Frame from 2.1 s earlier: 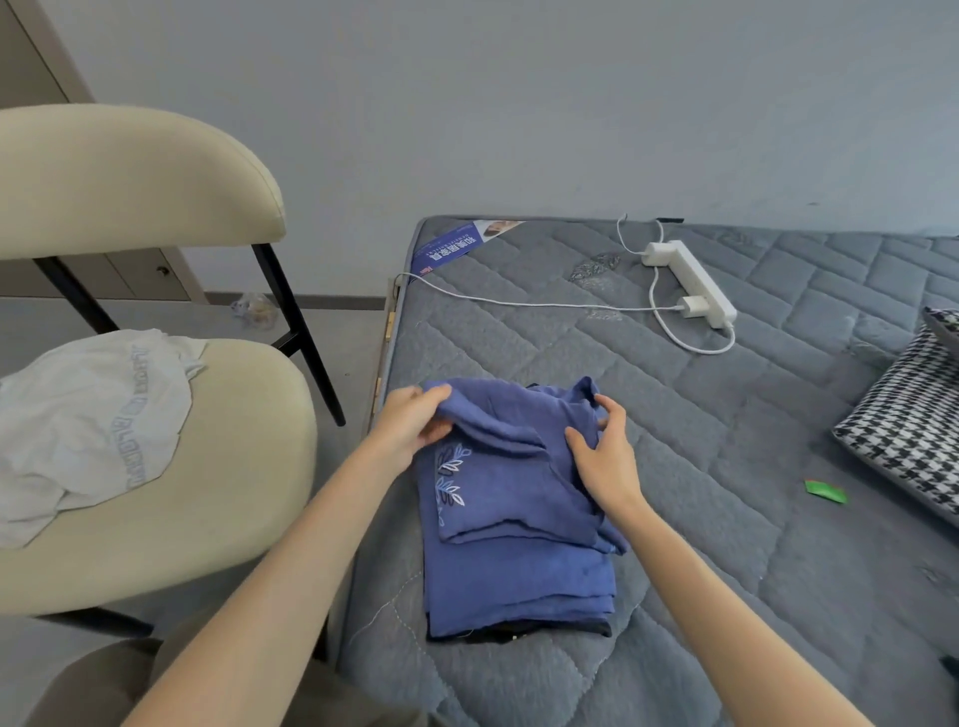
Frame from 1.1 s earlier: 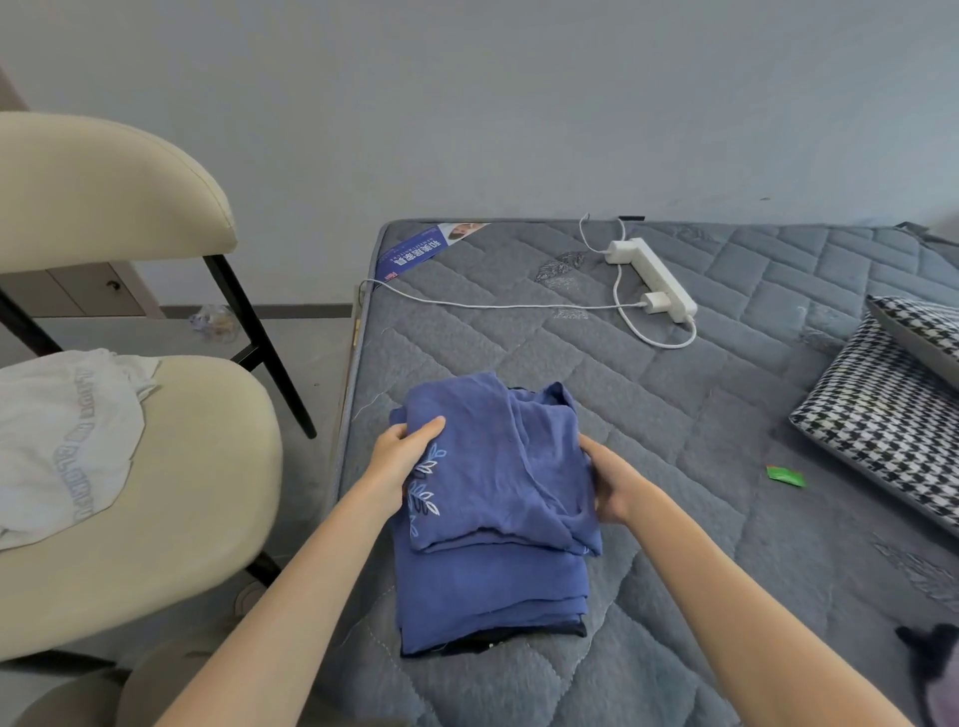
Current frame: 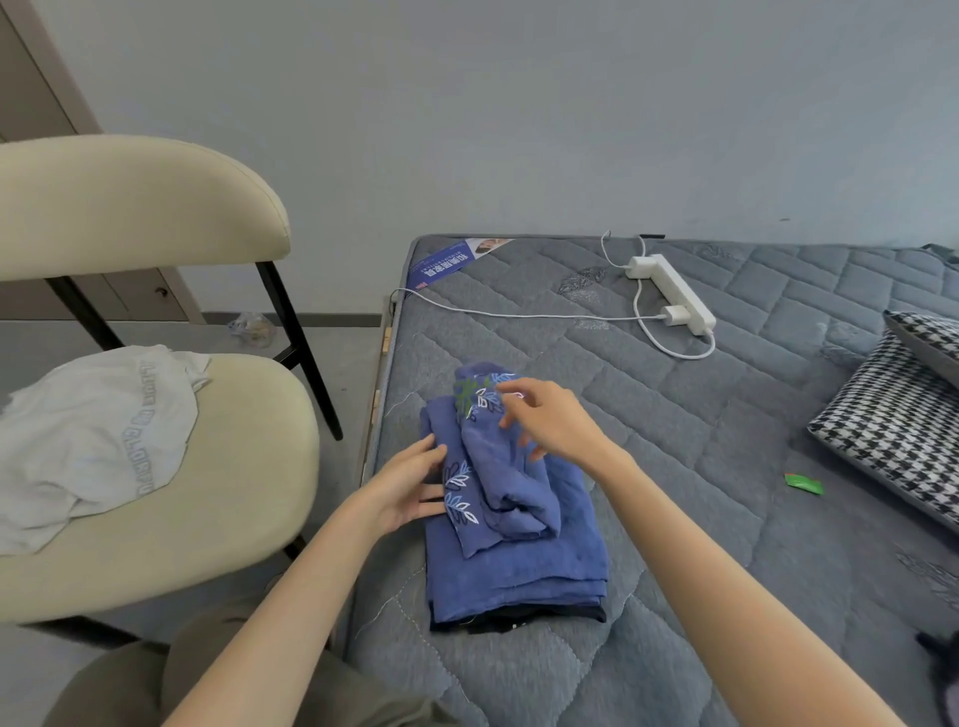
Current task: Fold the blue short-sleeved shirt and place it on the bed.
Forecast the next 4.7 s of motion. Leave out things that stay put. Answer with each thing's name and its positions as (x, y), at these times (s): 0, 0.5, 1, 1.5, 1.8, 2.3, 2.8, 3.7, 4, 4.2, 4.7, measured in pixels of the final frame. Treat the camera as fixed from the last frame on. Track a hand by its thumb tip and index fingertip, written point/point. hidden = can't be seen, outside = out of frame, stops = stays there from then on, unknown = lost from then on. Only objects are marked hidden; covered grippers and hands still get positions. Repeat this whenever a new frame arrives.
blue shirt with leaf print: (502, 462) (508, 454) (497, 311) (507, 463) (504, 464) (511, 465) (506, 477) (514, 475) (520, 473) (511, 473) (509, 497)
left hand: (452, 448)/(455, 434) (472, 450)/(465, 444) (456, 311)/(456, 281) (440, 477)/(486, 460) (482, 449)/(443, 435) (470, 434)/(462, 422) (480, 452)/(457, 449) (549, 531)/(527, 461) (522, 479)/(505, 429) (491, 438)/(482, 397) (493, 459)/(476, 423)
right hand: (509, 396)/(494, 383) (506, 451)/(528, 464) (551, 320)/(546, 296) (589, 460)/(584, 454) (519, 442)/(549, 469) (539, 417)/(528, 435) (559, 443)/(586, 472) (568, 449)/(578, 459) (570, 428)/(575, 394) (534, 424)/(533, 391) (515, 453)/(520, 415)

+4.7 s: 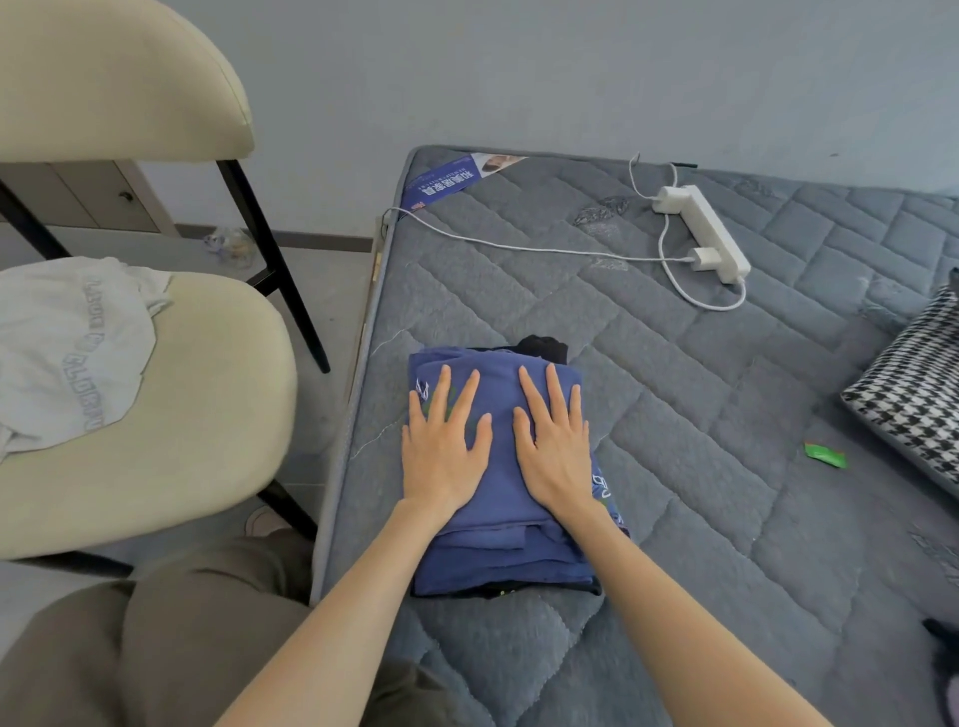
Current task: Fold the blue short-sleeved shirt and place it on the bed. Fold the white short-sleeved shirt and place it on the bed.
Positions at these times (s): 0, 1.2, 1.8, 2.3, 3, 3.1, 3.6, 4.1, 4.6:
blue shirt with leaf print: (502, 442) (557, 393) stops
white T-shirt with grey lettering: (72, 349) (72, 349) (57, 359) (35, 372) (75, 373) (70, 378) (50, 372) (163, 368) (150, 333)
left hand: (491, 416)/(473, 372) outside outside outside outside outside/(2, 504) outside (160, 412)/(137, 360) outside
right hand: (516, 409)/(525, 367) (153, 415)/(128, 370) (70, 435)/(61, 421) (126, 405)/(119, 402) (212, 381)/(210, 381) (174, 435)/(164, 409) (133, 385)/(95, 408) (141, 245)/(72, 264) (116, 127)/(60, 116)

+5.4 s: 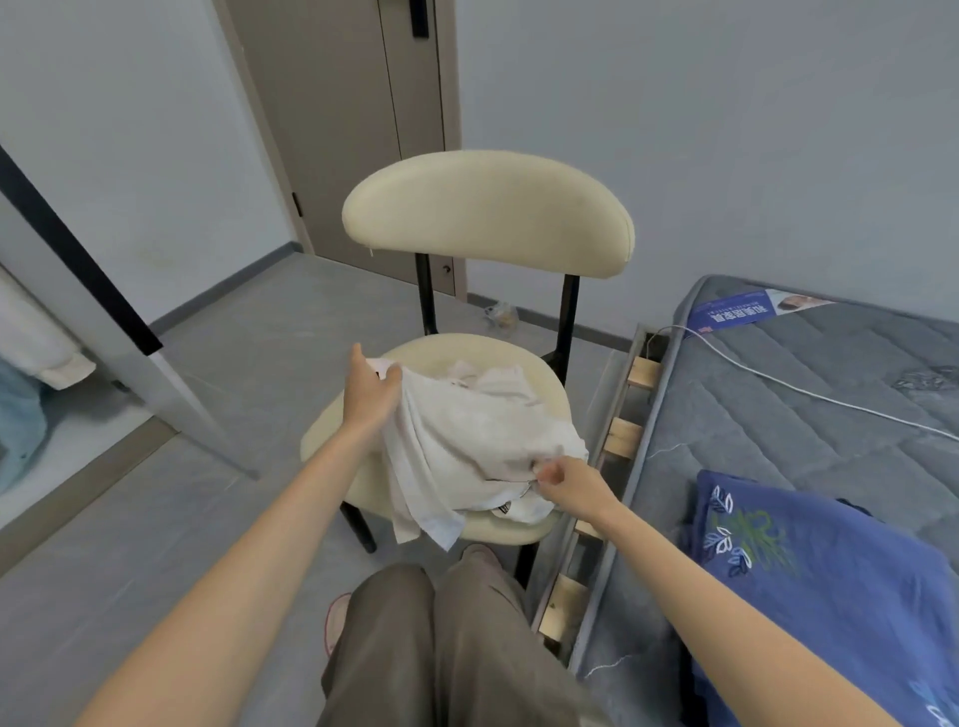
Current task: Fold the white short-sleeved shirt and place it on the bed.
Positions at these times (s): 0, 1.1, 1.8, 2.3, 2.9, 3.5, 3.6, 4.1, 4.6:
white T-shirt with grey lettering: (472, 442) (476, 433) (488, 448) (485, 453) (472, 451) (445, 442) (442, 455) (470, 476) (454, 455)
left hand: (394, 363)/(360, 345) (475, 466)/(473, 463) (405, 443)/(390, 397) (515, 433)/(529, 379) (430, 296)/(440, 316) (323, 360)/(311, 318) (355, 372)/(334, 306) (422, 331)/(442, 330) (381, 256)/(350, 306)
right hand: (543, 483)/(535, 479) (569, 456)/(589, 448) (644, 355)/(646, 356) (629, 324)/(646, 333) (558, 412)/(569, 376) (558, 394)/(543, 403) (537, 370)/(518, 381) (510, 326)/(502, 353) (532, 423)/(526, 394)

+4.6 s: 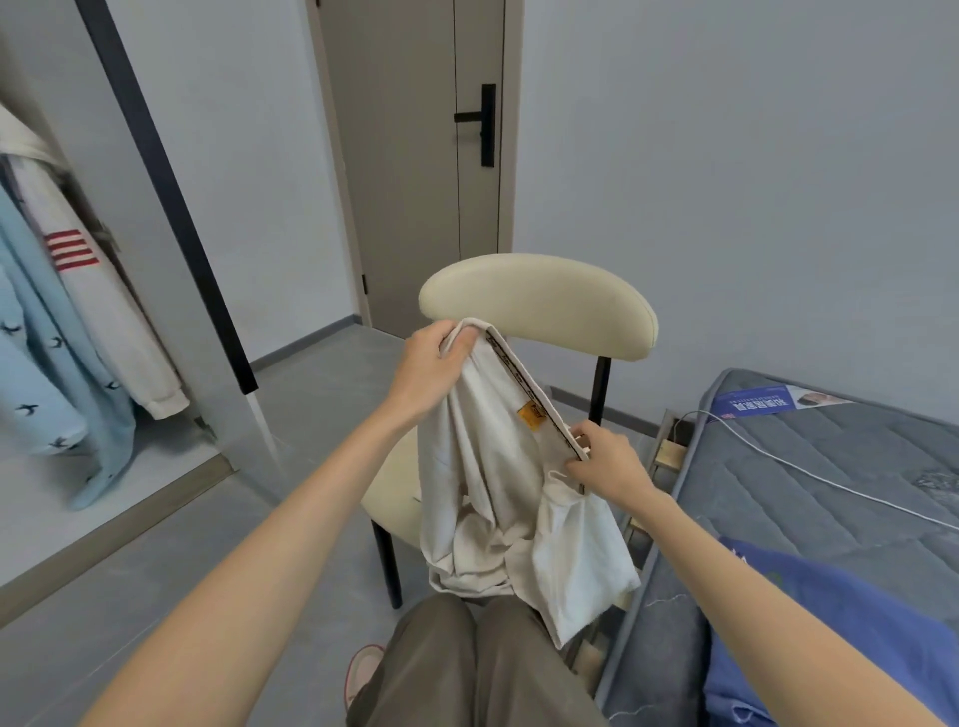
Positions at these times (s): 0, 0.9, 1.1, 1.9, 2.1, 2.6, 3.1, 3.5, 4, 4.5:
white T-shirt with grey lettering: (506, 480) (400, 425) (322, 399) (256, 309) (295, 246) outside (524, 388) (515, 440) (508, 460) (504, 501)
left hand: (473, 325)/(448, 356) (176, 166)/(192, 215) (27, 58)/(73, 131) outside outside unknown
right hand: (569, 465)/(564, 443) (545, 294)/(519, 278) (498, 228)/(479, 220) outside outside unknown

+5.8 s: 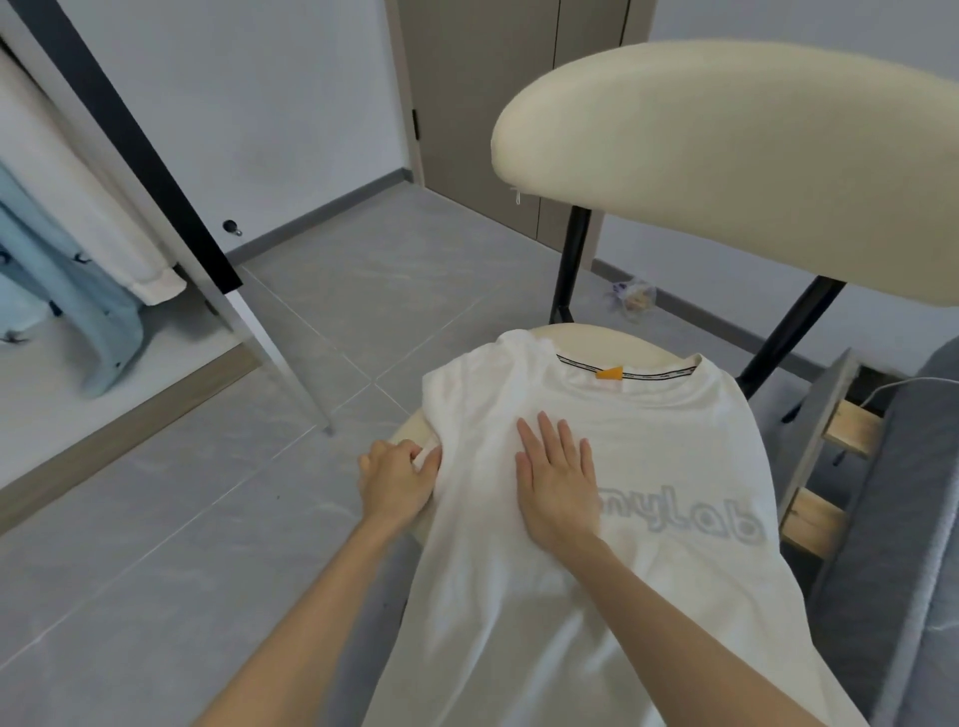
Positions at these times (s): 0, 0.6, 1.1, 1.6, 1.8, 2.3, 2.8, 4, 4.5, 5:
white T-shirt with grey lettering: (607, 540) (571, 553) (590, 561) (580, 578) (580, 582) (578, 590) (582, 558) (574, 551) (596, 562) (606, 568)
left hand: (432, 446)/(422, 469) (291, 399)/(306, 408) (571, 495)/(555, 471) (437, 545)/(455, 522) (420, 585)/(440, 548) (464, 559)/(458, 528) (456, 402)/(439, 420) (531, 424)/(517, 384) (681, 490)/(664, 440) (682, 493)/(665, 444)
right hand: (528, 456)/(522, 415) (526, 456)/(525, 424) (676, 458)/(678, 439) (532, 488)/(566, 483) (541, 522)/(563, 489) (556, 508)/(553, 492) (569, 489)/(580, 441) (640, 478)/(642, 441) (777, 504)/(777, 494) (784, 490)/(780, 507)

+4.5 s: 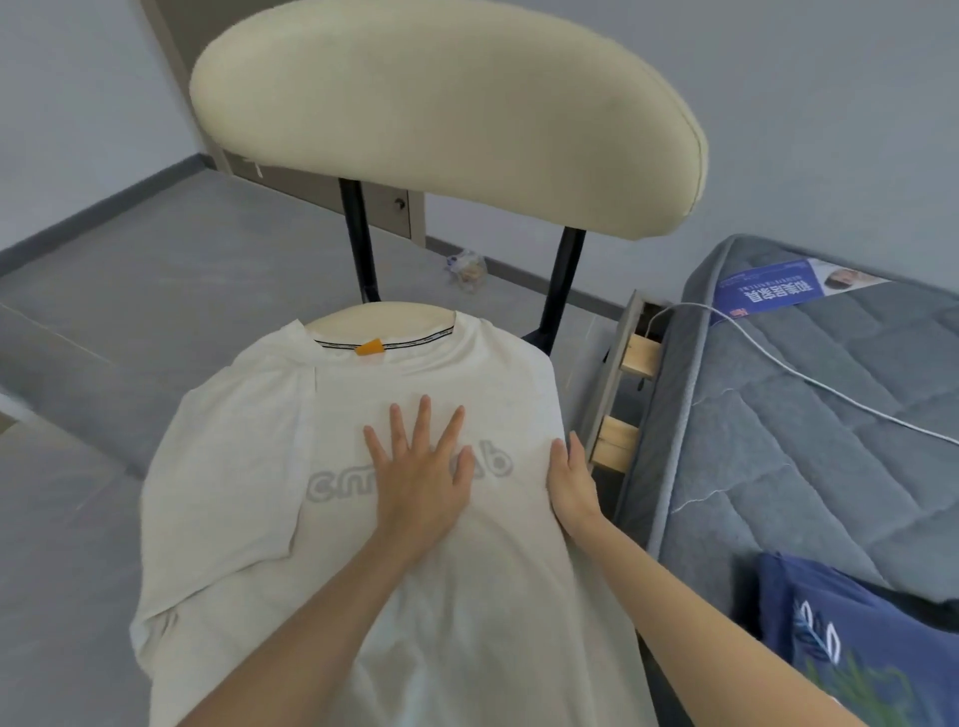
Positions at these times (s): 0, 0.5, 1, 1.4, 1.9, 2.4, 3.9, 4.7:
white T-shirt with grey lettering: (405, 540) (410, 543) (383, 549) (396, 556) (398, 559) (429, 550) (385, 525) (393, 550)
left hand: (466, 448)/(456, 403) (466, 451)/(457, 407) (384, 448)/(402, 396) (422, 465)/(450, 414) (424, 460)/(453, 413) (501, 492)/(521, 447) (419, 373)/(415, 393) (472, 443)/(427, 398)
right hand: (558, 439)/(566, 430) (560, 425)/(561, 441) (457, 452)/(433, 445) (565, 452)/(574, 422) (577, 455)/(600, 431) (749, 456)/(754, 442) (551, 378)/(545, 389) (559, 434)/(567, 463)

